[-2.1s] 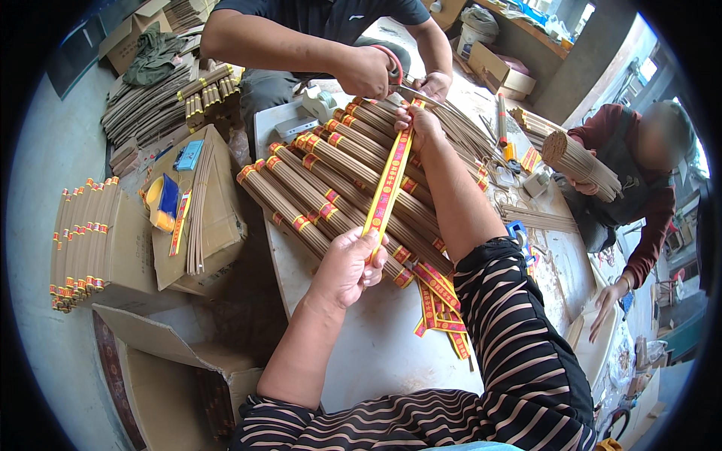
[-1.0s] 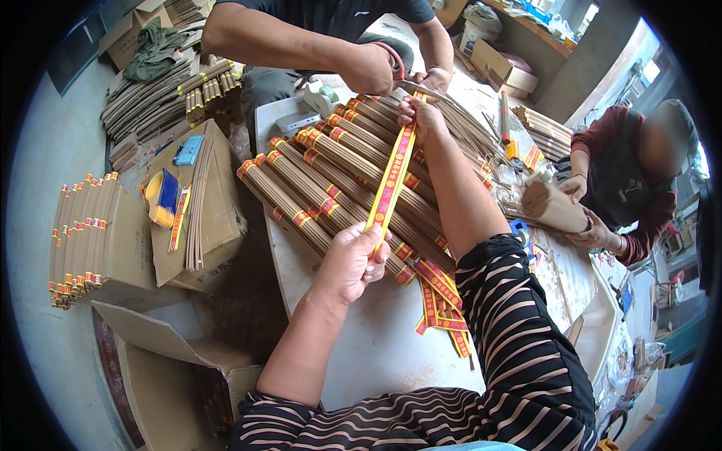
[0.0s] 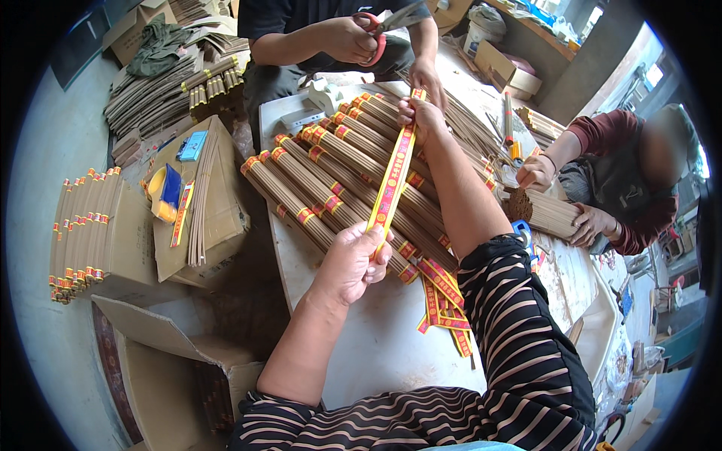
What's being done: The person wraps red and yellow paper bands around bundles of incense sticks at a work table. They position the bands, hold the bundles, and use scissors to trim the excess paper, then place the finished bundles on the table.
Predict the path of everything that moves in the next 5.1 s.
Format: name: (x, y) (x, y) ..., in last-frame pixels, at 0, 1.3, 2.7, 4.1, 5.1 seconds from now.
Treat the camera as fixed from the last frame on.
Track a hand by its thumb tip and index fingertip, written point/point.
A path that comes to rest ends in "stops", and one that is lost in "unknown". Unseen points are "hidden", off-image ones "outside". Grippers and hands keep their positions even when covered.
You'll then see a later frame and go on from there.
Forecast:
stack of red and yellow paper bands: (395, 175) (382, 171) (388, 182) (388, 190) (392, 187)
left hand: (380, 227)/(386, 237) (373, 213)/(381, 224) (376, 216)/(384, 226) (374, 213)/(389, 225) (382, 218)/(390, 230)
right hand: (408, 98)/(405, 100) (393, 121)/(382, 127) (400, 141)/(388, 142) (396, 159)/(379, 163) (396, 156)/(382, 162)

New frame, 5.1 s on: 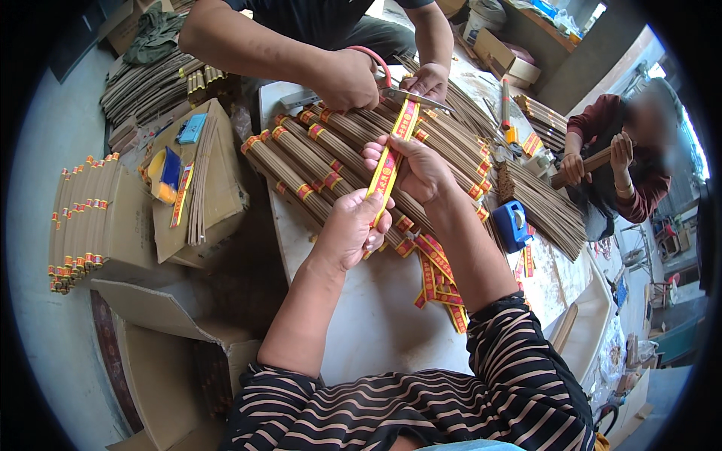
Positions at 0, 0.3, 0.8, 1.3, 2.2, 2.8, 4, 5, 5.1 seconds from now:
stack of red and yellow paper bands: (390, 163) (390, 165) (387, 163) (380, 159) (376, 155) (383, 151) (379, 157) (382, 150) (382, 149)
left hand: (380, 192)/(388, 204) (381, 192)/(389, 204) (376, 192)/(385, 204) (371, 189)/(380, 200) (370, 180)/(379, 189) (374, 182)/(383, 193) (371, 180)/(385, 191) stops
right hand: (394, 135)/(381, 140) (396, 134)/(383, 139) (393, 132)/(378, 138) (387, 125)/(372, 130) (374, 160)/(360, 168) (380, 154)/(368, 160) (379, 149)/(367, 154) (380, 150)/(369, 153) unknown

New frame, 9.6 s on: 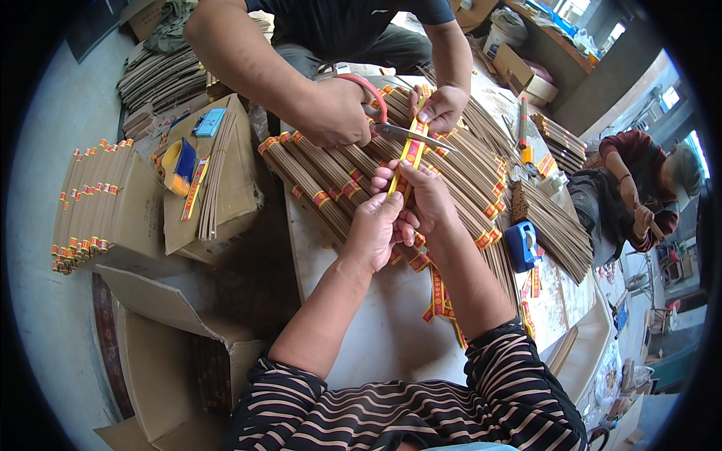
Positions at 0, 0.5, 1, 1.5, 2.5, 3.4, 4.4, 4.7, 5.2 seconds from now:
stack of red and yellow paper bands: (407, 160) (409, 160) (409, 159) (408, 159) (400, 169) (455, 280) (407, 430) (423, 417) (434, 408)
left hand: (399, 193)/(409, 203) (398, 193)/(409, 203) (398, 190)/(409, 203) (398, 192)/(410, 203) (395, 196)/(406, 208) (427, 305)/(427, 300) (417, 415)/(431, 404) (428, 393)/(450, 389) (429, 377)/(447, 383)
right hand: (406, 160)/(393, 165) (406, 161)/(393, 165) (406, 159)/(393, 164) (405, 159)/(393, 163) (400, 165)/(389, 169) (477, 246)/(448, 238) (409, 441)/(401, 441) (429, 432)/(423, 429) (450, 423)/(437, 419)

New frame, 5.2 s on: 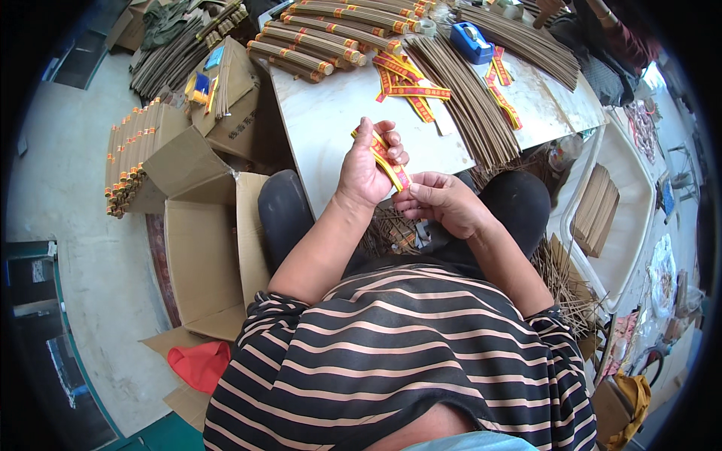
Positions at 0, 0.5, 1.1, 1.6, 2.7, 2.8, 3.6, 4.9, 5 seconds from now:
stack of red and yellow paper bands: (386, 161) (392, 178) (397, 149) (401, 141) (408, 105) (408, 105) (394, 119) (484, 91) (493, 94)
single red and yellow paper band: hidden hidden hidden hidden (426, 99) (425, 99) (457, 73) (530, 71) (531, 70)
left hand: (362, 118)/(388, 128) (370, 123)/(385, 140) (395, 136)/(407, 137) (395, 127)/(403, 129) (413, 90)/(413, 83) (414, 89)/(413, 82) (401, 103)/(405, 100) (499, 87)/(498, 84) (503, 85)/(502, 82)
right hand: (413, 184)/(403, 188) (408, 190)/(411, 194) (411, 162)/(416, 169) (412, 154)/(416, 161) (420, 73)/(421, 81) (421, 73)/(422, 81) (462, 52)/(454, 58) (542, 58)/(534, 58) (542, 58)/(534, 58)

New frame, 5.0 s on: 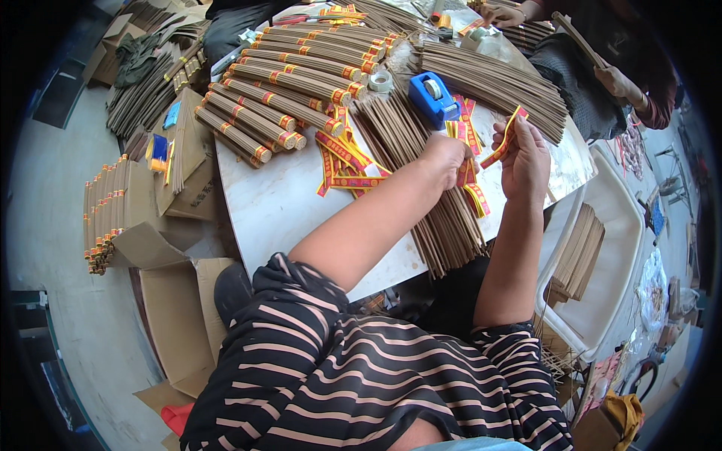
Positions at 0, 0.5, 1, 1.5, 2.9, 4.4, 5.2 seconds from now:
stack of red and yellow paper bands: (460, 156) (478, 176) (470, 167) stops
single red and yellow paper band: (505, 138) (497, 139) (476, 135) (461, 136) (341, 372) (316, 349) (337, 371)
bundle of incense sticks: (248, 118) (248, 118) (248, 118) (235, 110) (282, 379) (289, 394) (298, 408)
left hand: (471, 150)/(470, 145) (462, 145)/(460, 136) (276, 148)/(281, 123) (275, 116)/(279, 96) (295, 357)/(313, 321) (304, 370)/(305, 354) (323, 382)/(337, 355)
right hand: (521, 119)/(511, 120) (510, 119)/(501, 119) (489, 115)/(482, 116) (475, 111)/(466, 112) (308, 361)/(334, 354) (329, 360)/(334, 344) (337, 391)/(322, 366)

